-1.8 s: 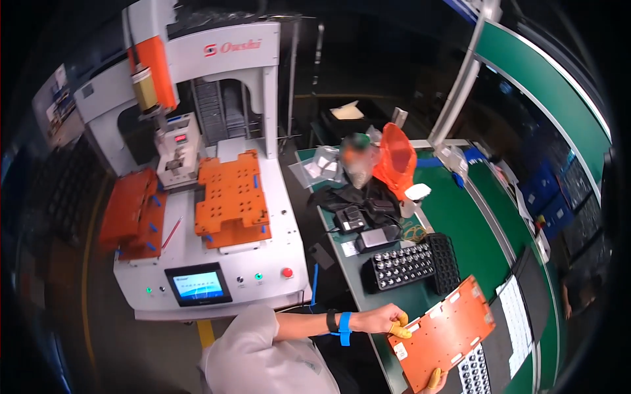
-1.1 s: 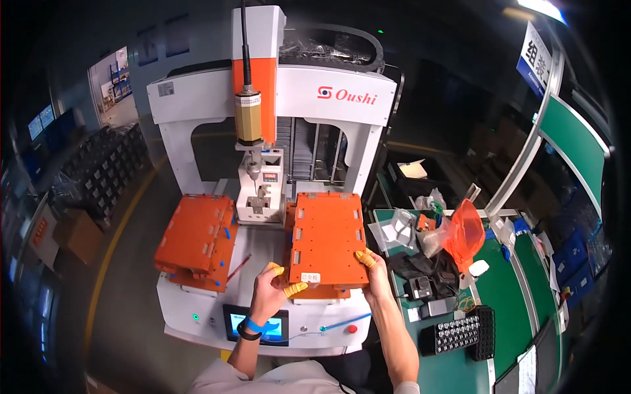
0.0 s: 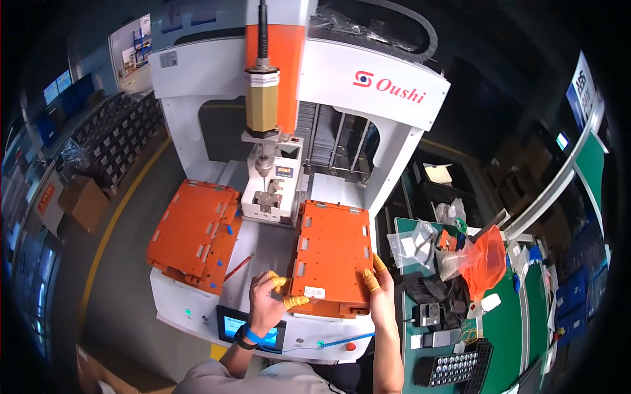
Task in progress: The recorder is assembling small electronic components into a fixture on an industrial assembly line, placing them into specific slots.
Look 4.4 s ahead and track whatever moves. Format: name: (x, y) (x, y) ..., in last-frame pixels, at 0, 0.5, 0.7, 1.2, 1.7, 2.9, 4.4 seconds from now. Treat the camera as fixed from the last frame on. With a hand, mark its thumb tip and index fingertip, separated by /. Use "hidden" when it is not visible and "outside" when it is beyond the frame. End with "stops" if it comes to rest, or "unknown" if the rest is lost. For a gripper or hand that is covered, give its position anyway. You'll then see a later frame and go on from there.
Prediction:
orange hinged fixture: (333, 253) (348, 244) stops
orange hinged fixture: (191, 229) (191, 229) (191, 229) (191, 229) (193, 226) (170, 235) outside
left hand: (304, 298)/(285, 284) (305, 300)/(284, 275) (293, 289)/(277, 272) (182, 271)/(179, 279) (168, 248)/(178, 255) (128, 294)/(128, 267) outside
right hand: (362, 273)/(368, 255) (318, 347)/(321, 342) (319, 343)/(324, 342) (320, 342)/(326, 341) (319, 343)/(323, 341) (353, 356)/(352, 350) outside

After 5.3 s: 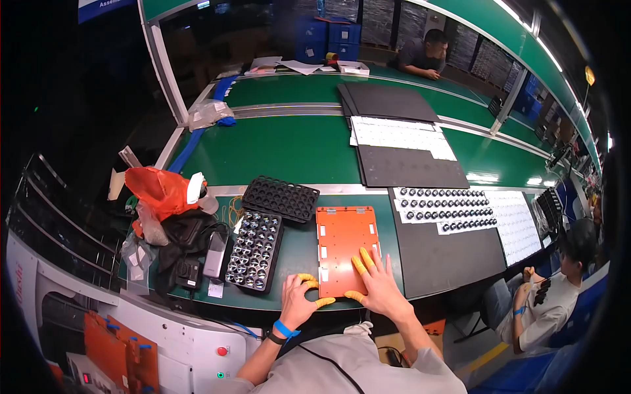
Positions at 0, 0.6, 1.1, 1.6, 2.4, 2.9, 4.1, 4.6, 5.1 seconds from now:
orange hinged fixture: (348, 251) (355, 260) (363, 245) (354, 243) stops
white square component with lens: hidden hidden (382, 241) (382, 241) (386, 229) (386, 228) (378, 229) stops
right hand: (347, 296)/(357, 257) (383, 260)/(379, 247) (378, 155)/(407, 138) (378, 214)/(387, 213) (379, 227)/(381, 231) (381, 228)/(381, 234) stops

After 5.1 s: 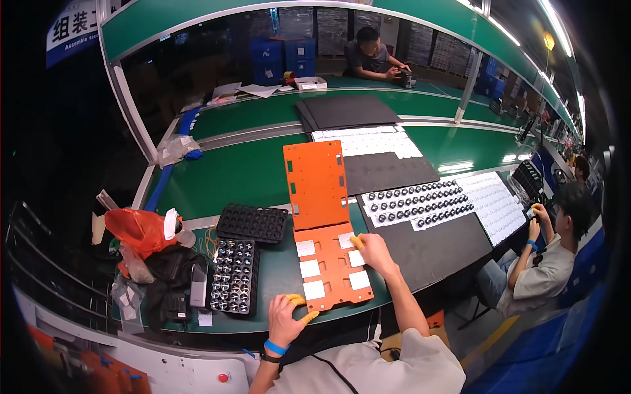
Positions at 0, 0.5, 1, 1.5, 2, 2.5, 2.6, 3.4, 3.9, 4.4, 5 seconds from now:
white square component with lens: (347, 240) (344, 241) (337, 240) (356, 227) (399, 250) (405, 239) (405, 236) (407, 224) hidden hidden hidden
white square component with lens: (356, 258) (356, 258) (355, 258) (378, 242) (389, 251) (389, 251) (389, 251) (389, 251) (400, 233) (402, 228) hidden
left hand: (316, 312)/(303, 303) (317, 312)/(304, 304) (318, 312)/(304, 304) (316, 313)/(303, 303) (317, 313)/(304, 304) (316, 313)/(302, 304) (316, 313)/(302, 304) (317, 313)/(303, 304) (317, 313)/(303, 304) (317, 313)/(303, 304) (306, 291)/(299, 291)
right hand: (356, 240)/(360, 244) (355, 239)/(359, 245) (354, 237)/(360, 241) (373, 221)/(379, 225) (397, 255)/(407, 257) (408, 244)/(412, 236) (407, 240)/(410, 231) (411, 225)/(414, 218) (405, 236)/(405, 230) (407, 229)/(405, 219) (359, 272)/(370, 280)

